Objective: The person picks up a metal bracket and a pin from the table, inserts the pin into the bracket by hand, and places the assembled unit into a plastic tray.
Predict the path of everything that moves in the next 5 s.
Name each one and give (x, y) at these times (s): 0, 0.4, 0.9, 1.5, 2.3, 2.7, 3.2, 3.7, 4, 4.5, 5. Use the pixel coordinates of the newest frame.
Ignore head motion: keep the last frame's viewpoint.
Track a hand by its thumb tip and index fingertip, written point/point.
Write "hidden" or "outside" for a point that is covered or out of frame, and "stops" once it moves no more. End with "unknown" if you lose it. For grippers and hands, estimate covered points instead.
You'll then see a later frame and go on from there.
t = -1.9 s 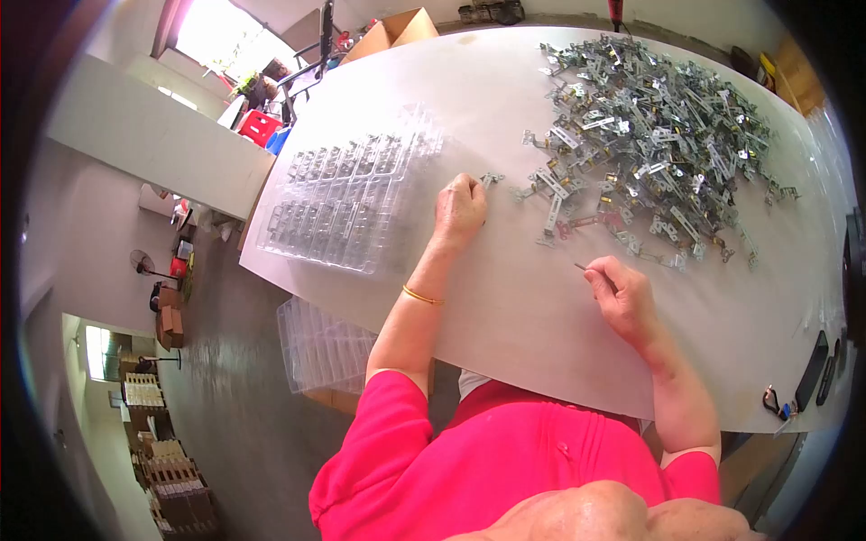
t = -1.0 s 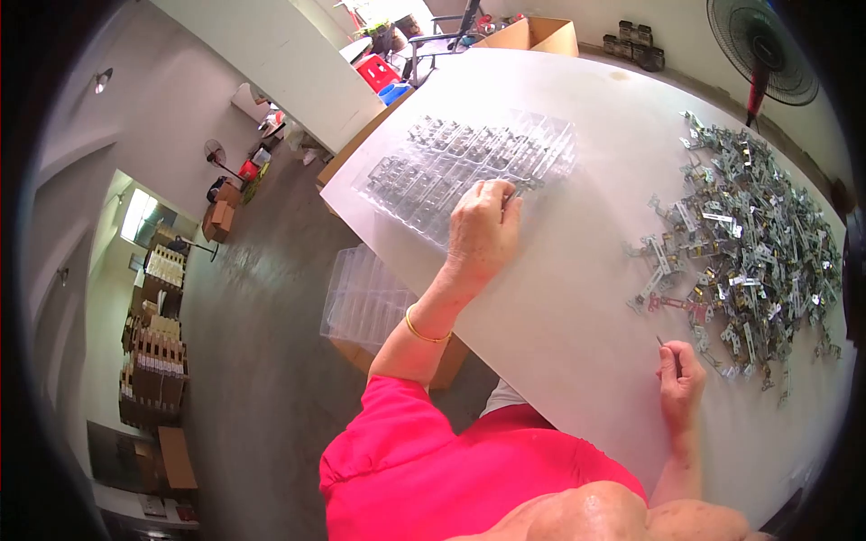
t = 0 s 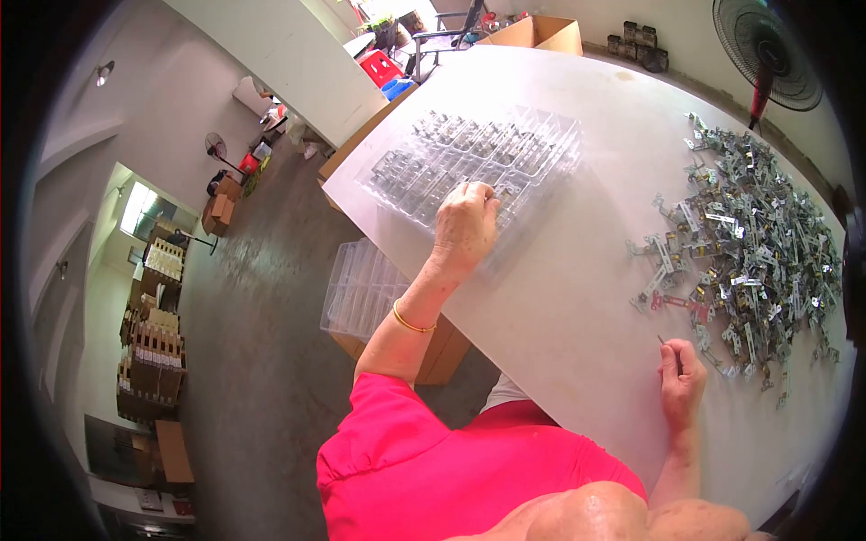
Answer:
thin metal pin: (662, 341) (661, 341) (661, 341) (664, 341) (664, 336) hidden hidden hidden hidden (663, 360) (661, 359)
silver metal bracket: (499, 197) (498, 200) (499, 205) hidden hidden hidden (489, 217) stops
left hand: (493, 201)/(488, 194) (495, 205)/(489, 198) (499, 213)/(491, 208) (495, 213)/(491, 209) (506, 208)/(505, 198) (505, 210)/(504, 199) (569, 234)/(575, 223) (628, 283)/(624, 266) (638, 284)/(639, 278) (631, 248)/(634, 233) (651, 258)/(662, 241)

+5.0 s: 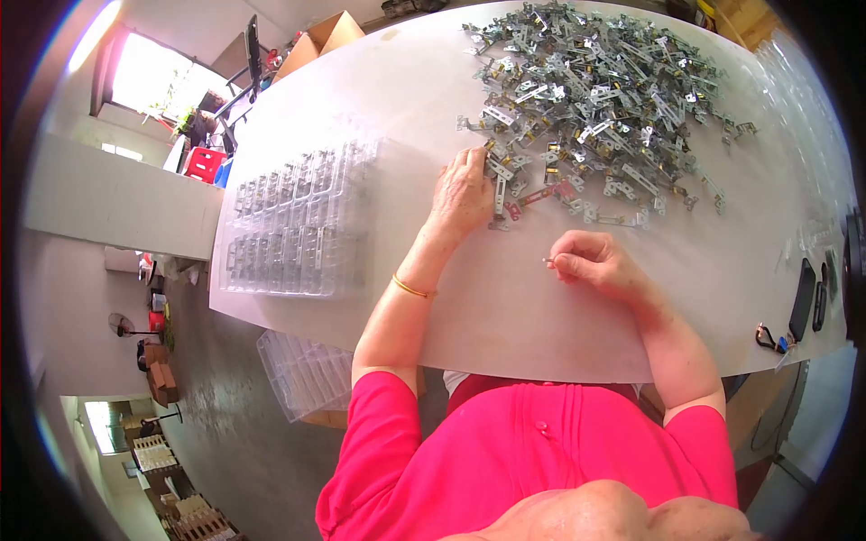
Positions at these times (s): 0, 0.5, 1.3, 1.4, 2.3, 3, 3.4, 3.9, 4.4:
thin metal pin: (548, 261) (551, 260) (547, 261) (548, 260) (554, 235) (549, 234) (553, 241) (548, 245) (552, 232)
silver metal bracket: hidden hidden (477, 184) (481, 190) (515, 245) (525, 236) (528, 238) (532, 253) (522, 235)
left hand: (484, 178)/(484, 155) (486, 187)/(479, 173) (472, 183)/(461, 188) (467, 173)/(460, 180) (516, 250)/(509, 233) (529, 231)/(528, 236) (529, 239)/(524, 227) (541, 257)/(539, 243) (513, 224)/(525, 230)
right hand: (557, 260)/(555, 266) (558, 260)/(557, 267) (556, 262)/(555, 267) (556, 260)/(554, 267) (563, 241)/(559, 244) (557, 243)/(559, 244) (553, 251)/(555, 231) (557, 247)/(556, 243) (558, 242)/(558, 243)

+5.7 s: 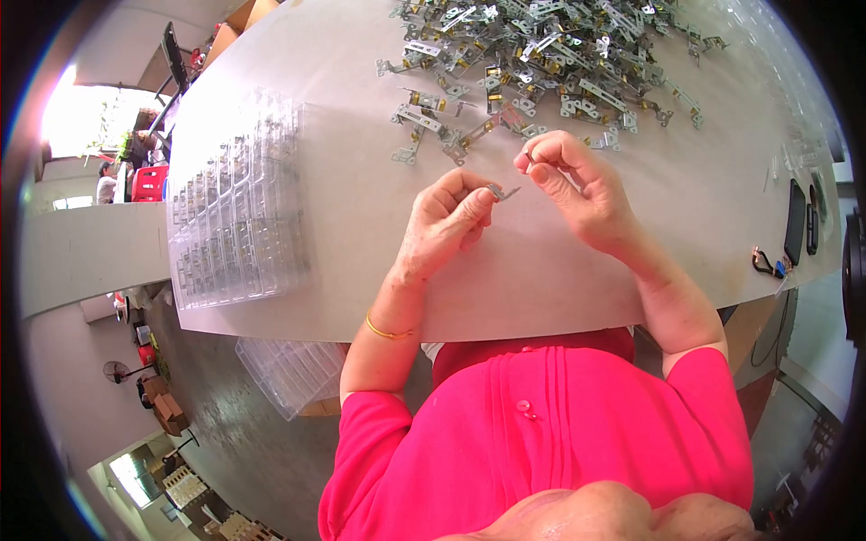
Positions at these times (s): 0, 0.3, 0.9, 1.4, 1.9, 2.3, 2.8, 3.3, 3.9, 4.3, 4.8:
thin metal pin: (525, 165) (508, 186) (527, 141) (499, 184) (507, 190) (522, 163) (502, 175) (497, 179) (501, 189) (499, 190) (520, 154)
silver metal bracket: (491, 195) (486, 202) (477, 176) (477, 196) (489, 192) (499, 196) (469, 193) (489, 196) (494, 220) (485, 208) (500, 186)
left hand: (489, 190)/(494, 195) (477, 181)/(496, 196) (459, 181)/(480, 157) (473, 183)/(492, 193) (489, 196)/(490, 201) (498, 200)/(498, 204) (462, 177)/(480, 195) (487, 197)/(495, 205) (505, 228)/(504, 214) (499, 211)/(493, 203) (493, 210)/(507, 181)
right hand: (532, 171)/(536, 169) (520, 198)/(519, 194) (534, 153)/(527, 154) (514, 191)/(517, 191) (510, 199)/(510, 180) (525, 179)/(526, 173) (513, 184)/(513, 185) (513, 183)/(508, 187) (508, 193)/(506, 188) (509, 198)/(509, 193) (529, 162)/(529, 158)

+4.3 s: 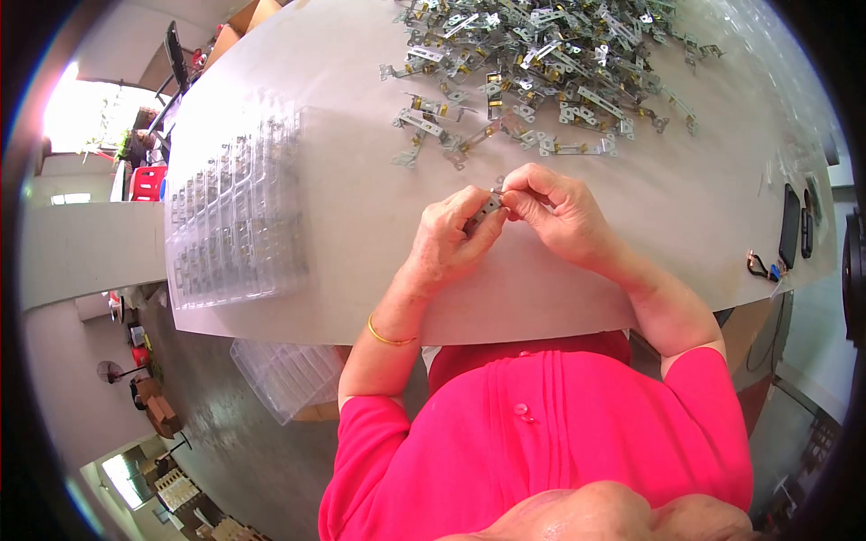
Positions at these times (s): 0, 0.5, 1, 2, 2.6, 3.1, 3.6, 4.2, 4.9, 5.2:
thin metal pin: (499, 193) (521, 158) (499, 180) (519, 157) (513, 162) (565, 148) hidden hidden hidden hidden
silver metal bracket: (486, 210) (502, 187) (486, 177) (495, 212) (481, 212) (484, 184) (477, 196) (468, 205) stops
left hand: (499, 214)/(492, 206) (494, 213)/(507, 185) (496, 210)/(480, 159) (488, 224)/(484, 222) (481, 216)/(472, 202) (480, 200)/(463, 196) (493, 198)/(466, 186) (149, 302)/(83, 351) (158, 383)/(102, 454) (157, 394)/(102, 453)
right hand: (509, 201)/(509, 197) (529, 166)/(529, 163) (518, 191)/(519, 184) (532, 167)/(533, 171) (523, 171)/(523, 177) (545, 140)/(534, 155) unknown

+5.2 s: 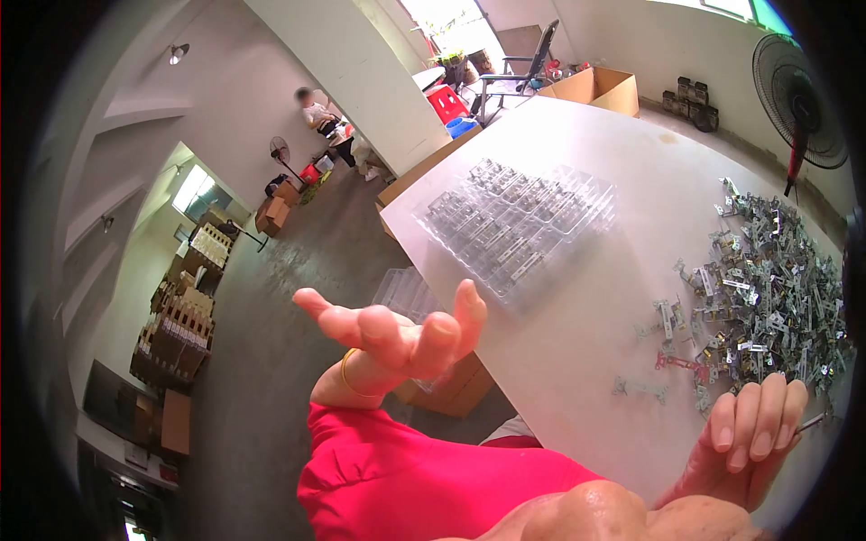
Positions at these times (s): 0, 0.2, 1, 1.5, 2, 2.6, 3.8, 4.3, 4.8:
thin metal pin: (810, 422) (806, 424) (800, 398) (794, 396) (809, 410) hidden hidden hidden hidden
silver metal bracket: (640, 391) (640, 391) (640, 391) (640, 391) (640, 391) (650, 389) (516, 240) (565, 197) (581, 198)
left hand: (462, 289)/(483, 299) (416, 257)/(332, 247) (347, 222)/(288, 196) (556, 323)/(561, 306) (593, 361)/(598, 349) (635, 403)/(642, 386) (513, 246)/(511, 235) (567, 200)/(560, 201) (580, 202)/(572, 203)
right hand: (793, 413)/(777, 440) (791, 411)/(773, 439) (786, 399)/(768, 425) (773, 397)/(763, 418) (776, 437)/(769, 435) unknown

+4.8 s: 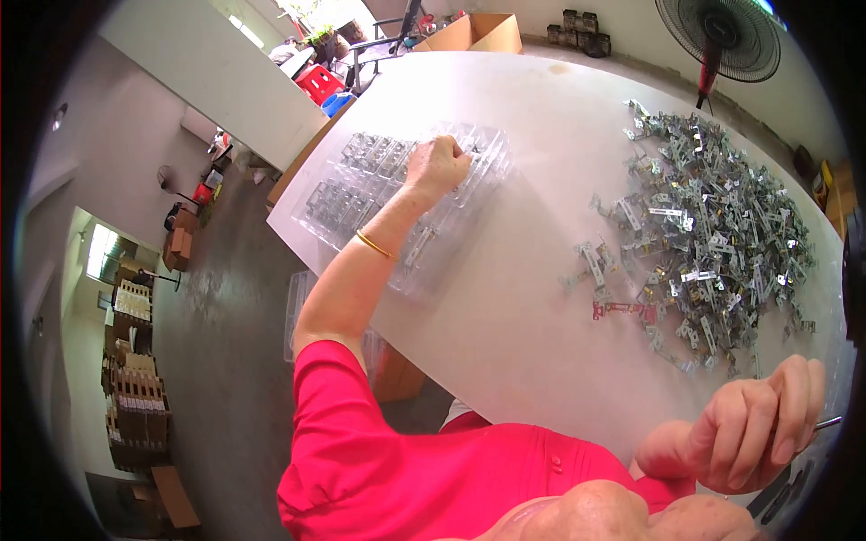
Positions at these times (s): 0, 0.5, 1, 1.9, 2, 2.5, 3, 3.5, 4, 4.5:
silver metal bracket: (467, 153) (474, 153) (478, 155) (463, 172) (463, 172) (463, 172) (463, 172) hidden hidden hidden
left hand: (466, 158)/(457, 161) (471, 161)/(464, 162) (475, 158)/(465, 154) (564, 298)/(556, 292) (557, 286)/(550, 283) (575, 276)/(570, 272) (598, 276)/(595, 269) (621, 314)/(625, 300) (632, 322)/(626, 317) (629, 314)/(627, 312)

